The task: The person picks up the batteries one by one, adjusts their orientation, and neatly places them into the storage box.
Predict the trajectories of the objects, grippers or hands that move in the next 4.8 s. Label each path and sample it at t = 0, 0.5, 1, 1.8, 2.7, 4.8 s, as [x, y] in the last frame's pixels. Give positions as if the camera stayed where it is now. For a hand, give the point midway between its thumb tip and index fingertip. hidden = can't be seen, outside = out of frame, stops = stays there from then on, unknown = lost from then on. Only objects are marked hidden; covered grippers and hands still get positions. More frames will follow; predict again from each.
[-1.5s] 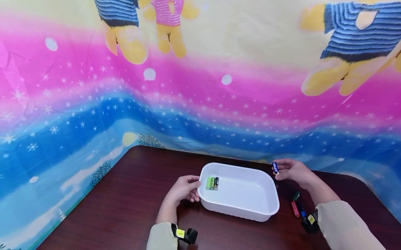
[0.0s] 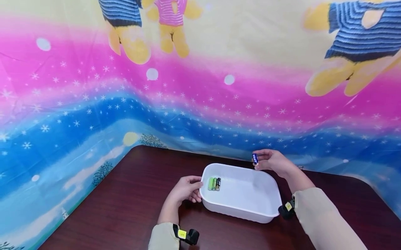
blue and yellow battery: [255, 159] [248, 156] [240, 166] [229, 181] [223, 183] [222, 184]
right hand: [257, 159] [250, 157] [242, 168] [231, 183] [224, 185] unknown

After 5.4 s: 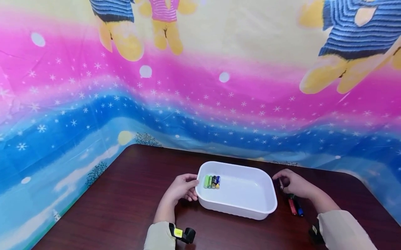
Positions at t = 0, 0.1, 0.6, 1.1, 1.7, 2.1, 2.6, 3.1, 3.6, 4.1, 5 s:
pinkish-red battery: [281, 183] [280, 183] [277, 176] [276, 173] [269, 169] [268, 168] [261, 166] [249, 164] [244, 157] [240, 156] [231, 168]
right hand: [281, 187] [280, 185] [276, 175] [275, 172] [269, 169] [267, 168] [261, 168] [250, 163] [246, 156] [241, 156] [233, 169]

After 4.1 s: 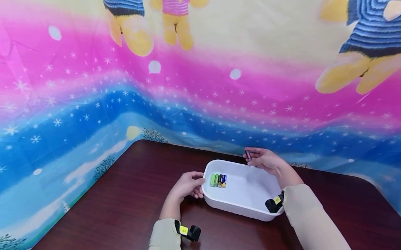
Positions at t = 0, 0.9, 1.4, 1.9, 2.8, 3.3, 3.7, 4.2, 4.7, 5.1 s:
pinkish-red battery: [248, 156] [239, 168] [234, 177] [232, 180] [229, 181] stops
right hand: [249, 156] [240, 169] [236, 178] [233, 183] [229, 184] [229, 184] [230, 184] [260, 164] [298, 186] [306, 193]

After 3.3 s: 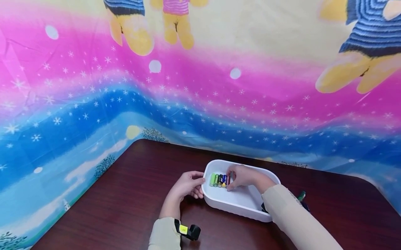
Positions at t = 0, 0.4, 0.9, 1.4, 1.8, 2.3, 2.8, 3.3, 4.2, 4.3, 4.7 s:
dark green battery: [301, 197] [301, 197] [301, 197] [301, 197] [303, 198] [304, 193] [303, 192] [301, 189] [296, 170] [293, 167] [281, 160]
right hand: [229, 183] [229, 183] [259, 163] [297, 186] [305, 193] [305, 193] [304, 194] [303, 191] [297, 172] [294, 170] [281, 161]

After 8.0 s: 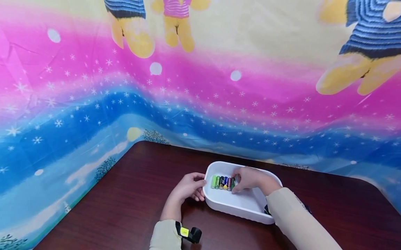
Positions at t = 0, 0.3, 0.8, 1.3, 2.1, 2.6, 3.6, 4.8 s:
black and blue battery: [310, 214] [310, 214] [310, 214] [310, 214] [310, 214] [310, 214] [310, 215] [303, 186]
right hand: [234, 186] [233, 187] [233, 186] [232, 186] [284, 170] [314, 210] [312, 218] [301, 187]

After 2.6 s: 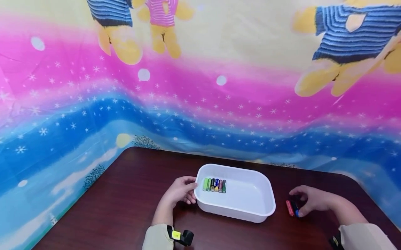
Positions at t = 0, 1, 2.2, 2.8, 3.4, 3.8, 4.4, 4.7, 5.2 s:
black and blue battery: [295, 209] [296, 209] [288, 182] [274, 173] [258, 160] [251, 157] [240, 161] [231, 175] [229, 184]
right hand: [299, 204] [298, 212] [287, 184] [275, 173] [260, 160] [252, 156] [241, 162] [233, 176] [231, 187]

